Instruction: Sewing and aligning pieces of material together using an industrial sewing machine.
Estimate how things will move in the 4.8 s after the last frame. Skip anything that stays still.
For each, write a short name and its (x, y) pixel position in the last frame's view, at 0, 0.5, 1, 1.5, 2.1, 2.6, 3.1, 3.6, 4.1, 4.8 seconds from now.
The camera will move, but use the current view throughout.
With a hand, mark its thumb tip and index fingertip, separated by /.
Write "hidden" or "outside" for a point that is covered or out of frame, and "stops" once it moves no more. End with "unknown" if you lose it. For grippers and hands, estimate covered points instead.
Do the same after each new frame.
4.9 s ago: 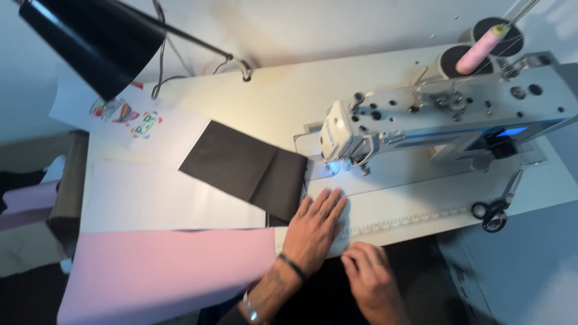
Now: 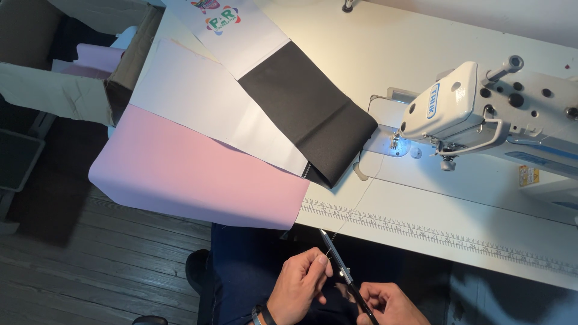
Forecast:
black-handled scissors: (349, 280) (455, 272) (558, 264) outside outside stops
pink, white and black sewn fabric piece: (237, 135) (237, 135) (237, 135) (207, 129) (238, 140) (225, 145) (266, 186) (259, 169) (263, 167) (264, 181)
thin sewing thread strand: (354, 208) (378, 205) (378, 205) (378, 205) (378, 205) hidden hidden hidden hidden hidden

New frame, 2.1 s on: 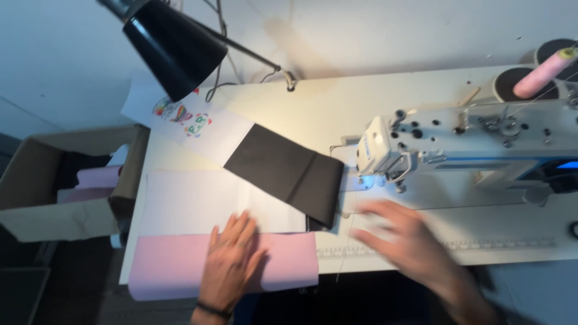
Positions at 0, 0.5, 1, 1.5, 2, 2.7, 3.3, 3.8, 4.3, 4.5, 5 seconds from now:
pink, white and black sewn fabric piece: (237, 212) (227, 220) (270, 245) (260, 233) (264, 230) (267, 241) (251, 237) (222, 245) (236, 248) (252, 245) (263, 239)
left hand: (262, 254)/(248, 221) (274, 249)/(256, 223) (288, 261)/(264, 219) (276, 264)/(274, 223) (293, 247)/(280, 204) (253, 213)/(258, 203) (244, 218)/(256, 196) (231, 229)/(230, 212) (255, 230)/(257, 215) (284, 231)/(281, 215) (294, 219)/(293, 202)
right hand: (362, 229)/(368, 205) (284, 193)/(283, 173) (488, 310)/(470, 268) (342, 262)/(340, 217) (350, 225)/(366, 203) (382, 251)/(370, 236) (311, 205)/(317, 204) (334, 241)/(329, 225) (292, 151)/(282, 142) (350, 217)/(340, 223) (344, 243)/(336, 243)

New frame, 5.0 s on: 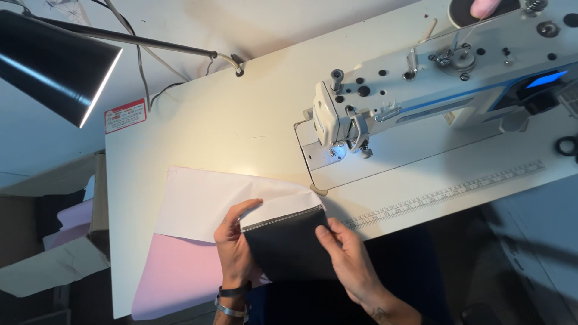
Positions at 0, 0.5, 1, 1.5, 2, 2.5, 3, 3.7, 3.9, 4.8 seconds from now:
pink, white and black sewn fabric piece: (239, 244) (247, 238) (272, 246) (314, 273) (319, 279) (322, 269) (329, 268) (311, 276) (239, 269) (240, 195)
left hand: (260, 218)/(255, 200) (262, 200)/(278, 179) (331, 209)/(330, 206) (336, 226)/(339, 219) (339, 224)/(342, 219) (334, 213)/(333, 212) (337, 219)/(340, 216) (252, 263)/(249, 259) (199, 220)/(196, 215) (304, 206)/(328, 192)
right hand: (319, 228)/(314, 229) (309, 223)/(309, 202) (333, 235)/(328, 207) (342, 260)/(338, 227) (350, 236)/(354, 226) (349, 225)/(348, 216) (359, 223)/(350, 215) (364, 227)/(361, 220) (332, 232)/(330, 228) (335, 209)/(334, 213)

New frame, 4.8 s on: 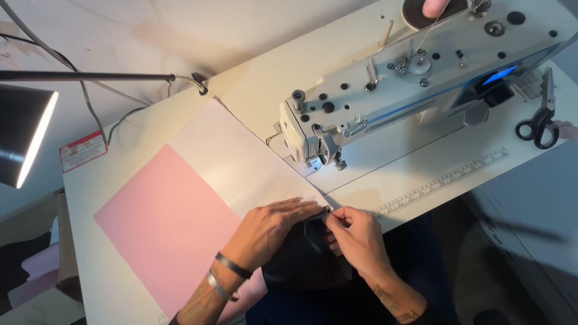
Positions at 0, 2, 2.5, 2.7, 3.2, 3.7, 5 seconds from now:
pink, white and black sewn fabric piece: (226, 217) (228, 238) (224, 242) (193, 189) (204, 238) (214, 235) (221, 236)
left hand: (294, 221)/(317, 204) (253, 206)/(248, 188) (239, 194)/(240, 186) (237, 201)/(239, 195) (242, 213)/(245, 207) (249, 211)/(249, 193) (267, 265)/(263, 253)

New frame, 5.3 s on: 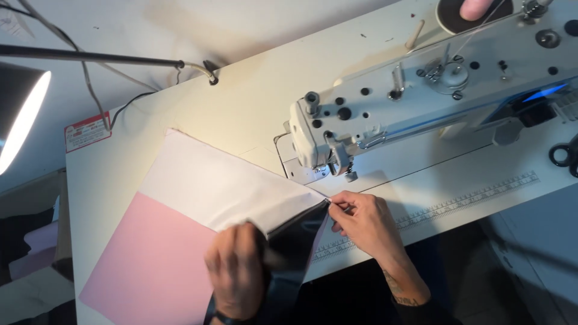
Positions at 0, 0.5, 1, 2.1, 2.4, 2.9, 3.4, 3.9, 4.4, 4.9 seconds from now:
pink, white and black sewn fabric piece: (212, 235) (228, 235) (227, 226) (221, 226) (218, 222) (215, 231) (222, 229) (214, 206) (222, 220) (217, 217)
left hand: (253, 235)/(248, 224) (310, 231)/(320, 201) (322, 232)/(326, 207) (308, 231)/(326, 206) (286, 235)/(276, 224) (292, 226)/(265, 225) (291, 203)/(281, 205) (291, 203)/(266, 183) (320, 227)/(322, 201) (311, 221)/(327, 202)
right hand: (331, 209)/(330, 206) (339, 208)/(336, 204) (338, 209)/(336, 207) (337, 203)/(336, 206) (336, 199)/(341, 198) (335, 204)/(339, 206) (332, 201)/(338, 200) (332, 198)/(340, 198) (336, 191)/(341, 198) (338, 198)/(350, 201)

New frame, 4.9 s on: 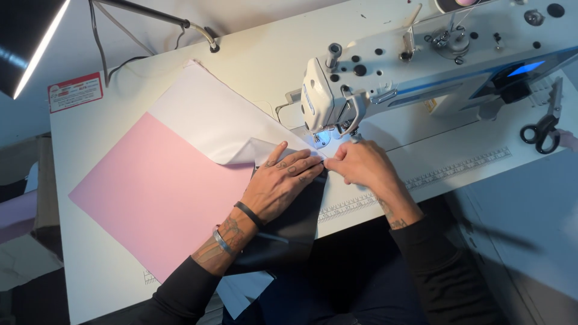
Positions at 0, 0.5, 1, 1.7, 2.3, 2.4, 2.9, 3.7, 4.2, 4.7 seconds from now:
pink, white and black sewn fabric piece: (212, 176) (209, 173) (209, 178) (205, 168) (203, 169) (202, 165) (201, 168) (204, 162) (201, 168) (202, 168)
left hand: (305, 181)/(321, 164) (304, 183)/(319, 167) (305, 176)/(317, 160) (299, 173)/(309, 154) (299, 168)/(310, 152) (298, 166)/(309, 150) stops
right hand: (330, 163)/(340, 168) (345, 177)/(330, 162) (342, 173)/(326, 158) (336, 158)/(317, 144) (336, 160)/(318, 146) (334, 160)/(317, 145) (337, 170)/(325, 155) (323, 150)/(330, 141) (321, 148)/(330, 150) (320, 151)/(325, 148)

